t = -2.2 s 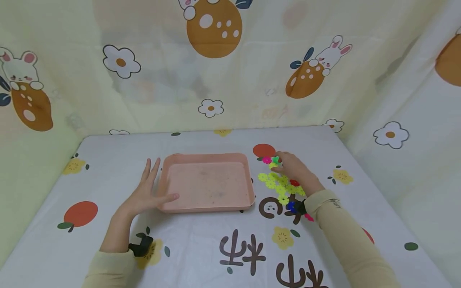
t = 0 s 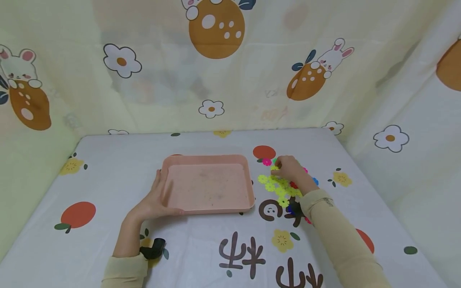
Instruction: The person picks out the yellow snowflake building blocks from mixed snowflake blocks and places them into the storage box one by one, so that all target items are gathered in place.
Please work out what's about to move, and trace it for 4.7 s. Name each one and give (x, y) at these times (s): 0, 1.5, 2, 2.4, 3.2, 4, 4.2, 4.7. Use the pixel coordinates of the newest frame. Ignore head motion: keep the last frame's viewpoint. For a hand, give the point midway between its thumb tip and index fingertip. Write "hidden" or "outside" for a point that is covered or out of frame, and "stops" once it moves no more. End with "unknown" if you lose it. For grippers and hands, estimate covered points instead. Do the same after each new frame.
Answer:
yellow snowflake block: (274, 169) (245, 161) (223, 162) (211, 165) (195, 171) stops
right hand: (279, 169) (250, 164) (229, 164) (217, 166) (206, 172) (204, 175) (204, 173) (206, 167)

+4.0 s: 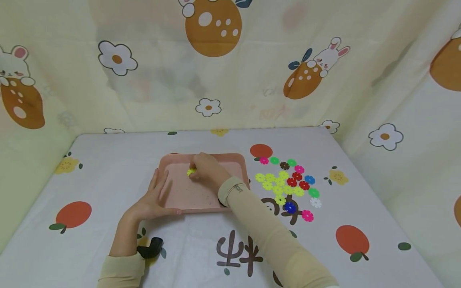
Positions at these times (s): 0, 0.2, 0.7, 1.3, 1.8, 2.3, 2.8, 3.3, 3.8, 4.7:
right hand: (201, 174) (201, 172) (203, 166) (215, 163) (239, 163) (253, 165) (262, 167) (265, 172) (265, 176) (266, 178)

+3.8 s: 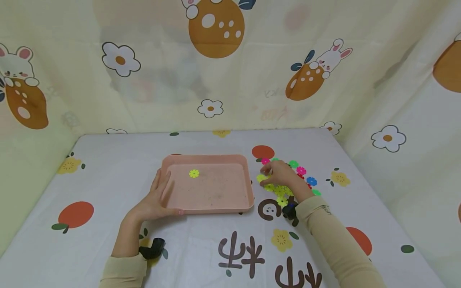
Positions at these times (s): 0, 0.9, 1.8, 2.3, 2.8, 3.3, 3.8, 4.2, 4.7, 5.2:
yellow snowflake block: (261, 178) (261, 179) (261, 174) (256, 169) (245, 167) (234, 163) (220, 162) (213, 166) (210, 171) (206, 171)
right hand: (267, 177) (268, 179) (268, 175) (263, 170) (252, 168) (241, 165) (228, 164) (222, 167) (220, 171) (217, 171)

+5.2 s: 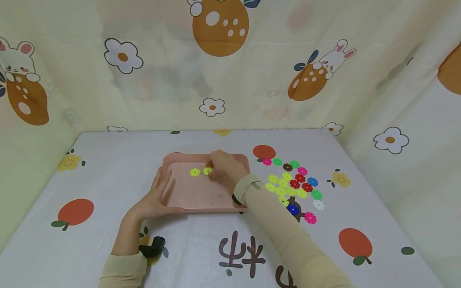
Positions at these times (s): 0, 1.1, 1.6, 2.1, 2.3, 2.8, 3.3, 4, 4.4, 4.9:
right hand: (218, 171) (216, 170) (225, 165) (241, 166) (246, 165) (259, 164) (269, 168) (277, 174) (279, 177) (279, 178)

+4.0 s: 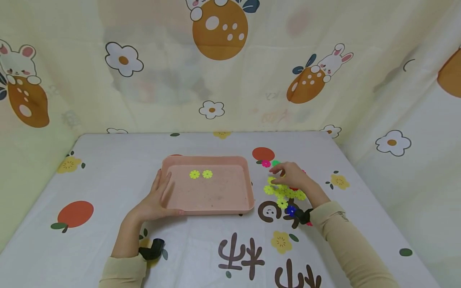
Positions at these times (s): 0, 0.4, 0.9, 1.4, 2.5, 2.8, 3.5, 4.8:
yellow snowflake block: (272, 181) (272, 181) (272, 181) (271, 181) (271, 178) (267, 175) (244, 169) (225, 174)
right hand: (277, 177) (279, 179) (278, 181) (278, 182) (277, 179) (273, 176) (251, 172) (233, 176)

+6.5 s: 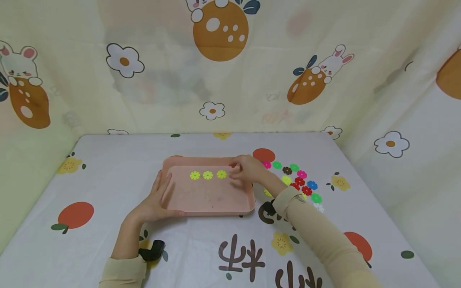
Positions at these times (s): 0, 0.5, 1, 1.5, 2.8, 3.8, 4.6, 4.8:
yellow snowflake block: (268, 193) (268, 193) (268, 193) (268, 193) (268, 192) (264, 184) (241, 171) (237, 170)
right hand: (237, 171) (247, 171) (258, 174) (268, 181) (274, 192) (270, 185) (248, 173) (244, 171)

